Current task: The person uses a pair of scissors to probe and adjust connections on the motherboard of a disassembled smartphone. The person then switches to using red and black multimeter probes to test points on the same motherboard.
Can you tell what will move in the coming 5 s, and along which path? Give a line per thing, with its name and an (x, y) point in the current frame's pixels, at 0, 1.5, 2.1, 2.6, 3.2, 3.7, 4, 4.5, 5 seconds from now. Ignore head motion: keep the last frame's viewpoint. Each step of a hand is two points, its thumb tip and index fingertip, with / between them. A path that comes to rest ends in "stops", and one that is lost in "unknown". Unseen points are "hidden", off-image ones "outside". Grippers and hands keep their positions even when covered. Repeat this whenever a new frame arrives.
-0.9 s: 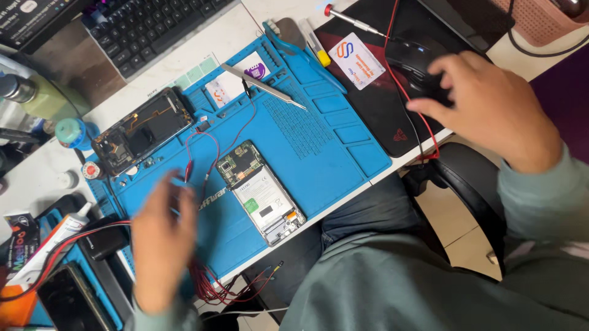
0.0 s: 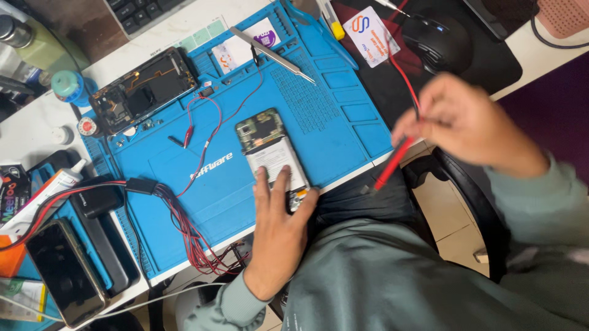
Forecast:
disassembled smartphone with white battery: (272, 161) (293, 164) stops
red multimeter probe: (392, 165) (262, 93) (222, 103) (224, 103) (247, 103) (259, 107) (262, 109) (260, 113) (248, 120)
black multimeter probe: hidden (295, 79) (331, 100) (331, 107) (336, 116) (337, 118) (337, 118) (329, 118) (299, 121)
left hand: (299, 214)/(316, 190) (272, 118)/(259, 92) (240, 113)/(236, 109) (242, 116)/(237, 111) (268, 131)/(261, 118) (274, 137)/(268, 127) (276, 138)/(270, 126) (270, 140)/(268, 128) (263, 143)/(265, 133)
right hand: (415, 127)/(427, 113) (285, 93)/(285, 86) (328, 135)/(319, 107) (324, 143)/(318, 111) (325, 147)/(321, 123) (325, 148)/(323, 125) (327, 149)/(324, 125) (318, 145)/(315, 126) (297, 141)/(295, 130)

